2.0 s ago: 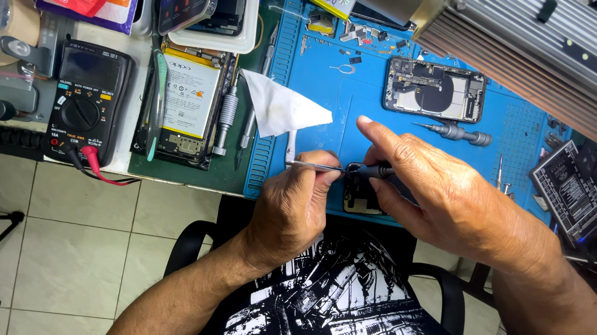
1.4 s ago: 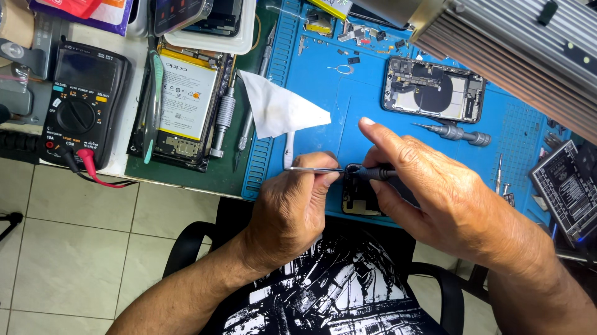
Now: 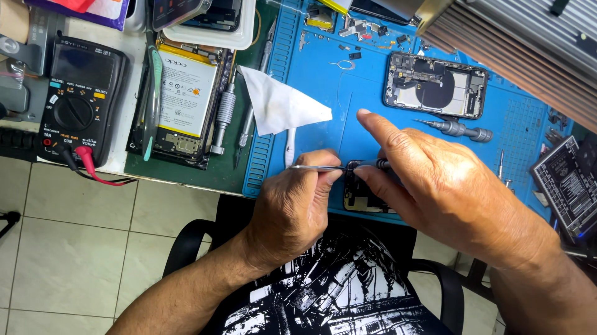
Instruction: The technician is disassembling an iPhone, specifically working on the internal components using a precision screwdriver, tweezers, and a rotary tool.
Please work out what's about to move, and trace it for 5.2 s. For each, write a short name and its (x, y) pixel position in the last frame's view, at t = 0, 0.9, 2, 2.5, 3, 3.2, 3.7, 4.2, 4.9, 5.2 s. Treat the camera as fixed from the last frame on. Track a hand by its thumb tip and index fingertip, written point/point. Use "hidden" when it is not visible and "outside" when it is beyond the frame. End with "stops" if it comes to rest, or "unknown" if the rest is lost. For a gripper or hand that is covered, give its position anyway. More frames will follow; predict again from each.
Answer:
silver-grey precision screwdriver: (379, 165) (378, 166) (375, 164) (373, 167) (375, 167) (374, 171) (420, 163) (453, 173) (444, 175) (445, 176)
left hand: (331, 173)/(335, 165) (332, 175)/(333, 171) (333, 173)/(333, 166) (330, 175)/(333, 166) (330, 175)/(331, 165) (329, 175)/(331, 163) (333, 176)/(327, 176) (337, 168)/(341, 163) (346, 168)/(345, 159) (347, 168)/(345, 159)
right hand: (366, 175)/(366, 114) (378, 179)/(372, 116) (365, 175)/(362, 111) (369, 180)/(360, 116) (362, 179)/(359, 123) (364, 185)/(360, 120) (397, 170)/(413, 112) (446, 169)/(481, 129) (439, 175)/(470, 154) (440, 178)/(464, 169)

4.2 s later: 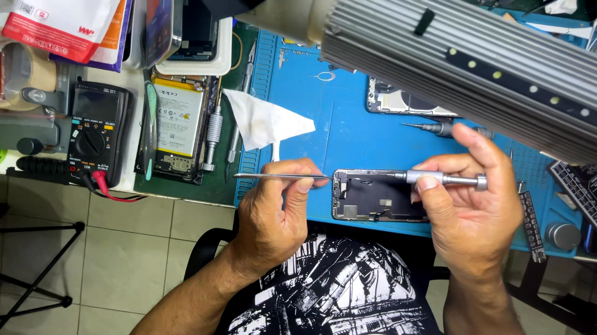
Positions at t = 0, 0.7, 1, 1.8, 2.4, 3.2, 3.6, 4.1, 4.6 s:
metal tweezers: (281, 177) (286, 177) (287, 178) (293, 182) (287, 188) stops
silver-grey precision screwdriver: (431, 178) (427, 180) (427, 181) (424, 179) (428, 178) (375, 178) (371, 178) (341, 182) (352, 180)
left hand: (304, 179)/(309, 174) (311, 179)/(311, 170) (312, 179)/(312, 170) (316, 181)/(316, 174) (309, 186)/(310, 175) (304, 193)/(308, 178) stops
right hand: (422, 175)/(460, 131) (421, 180)/(455, 156) (421, 183)/(449, 173) (420, 179)/(448, 169) (421, 178)/(464, 142) (363, 177)/(385, 128) (362, 176)/(381, 126) (342, 192)/(327, 150) (354, 195)/(340, 149)

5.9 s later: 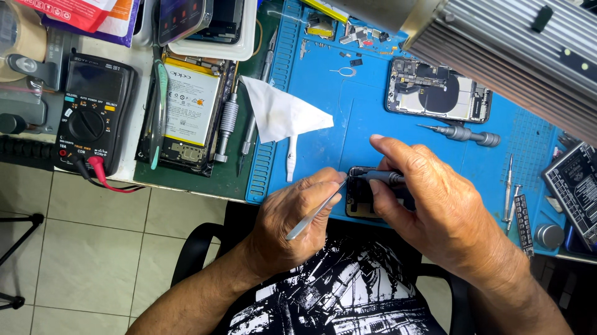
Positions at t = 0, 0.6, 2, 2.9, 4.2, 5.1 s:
metal tweezers: (315, 211) (314, 209) (311, 203) (312, 203) (312, 201) (310, 191)
left hand: (333, 196)/(335, 187) (336, 197)/(336, 184) (333, 196)/(335, 180) (331, 195)/(333, 180) (332, 194)/(330, 182) (329, 191)/(328, 175)
right hand: (374, 187)/(376, 141) (375, 186)/(377, 141) (375, 182)/(378, 141) (377, 182)/(380, 139) (368, 188)/(361, 141) (369, 189)/(361, 138)

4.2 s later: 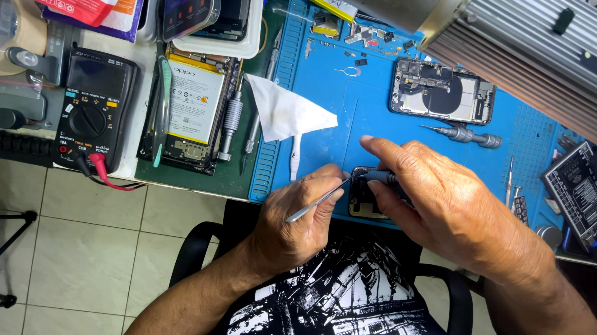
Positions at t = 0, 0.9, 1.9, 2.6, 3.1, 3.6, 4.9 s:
metal tweezers: (317, 201) (315, 191) (317, 188) (318, 188) (317, 187) (317, 187) (305, 182)
silver-grey precision screwdriver: (381, 176) (382, 175) (381, 175) (381, 175) (377, 177) (376, 176) (428, 166)
left hand: (337, 194)/(336, 182) (334, 191)/(334, 174) (333, 191)/(336, 173) (333, 188)/(338, 174) (334, 187)/(339, 172) (333, 186)/(339, 174) (330, 187)/(331, 170)
right hand: (374, 188)/(368, 141) (375, 189)/(368, 139) (375, 187)/(368, 138) (370, 185)/(366, 139) (375, 190)/(361, 134) (369, 188)/(359, 132) (408, 178)/(426, 119)

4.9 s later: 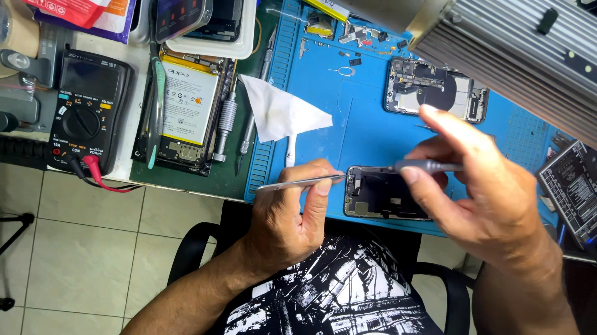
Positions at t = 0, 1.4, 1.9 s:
metal tweezers: (299, 182) (305, 178) (297, 150)
silver-grey precision screwdriver: (422, 167) (490, 199) (491, 199)
left hand: (324, 188)/(326, 171) (335, 171)/(334, 155) (326, 148)/(330, 134)
right hand: (402, 178)/(419, 120) (485, 191)/(536, 175) (487, 193)/(543, 175)

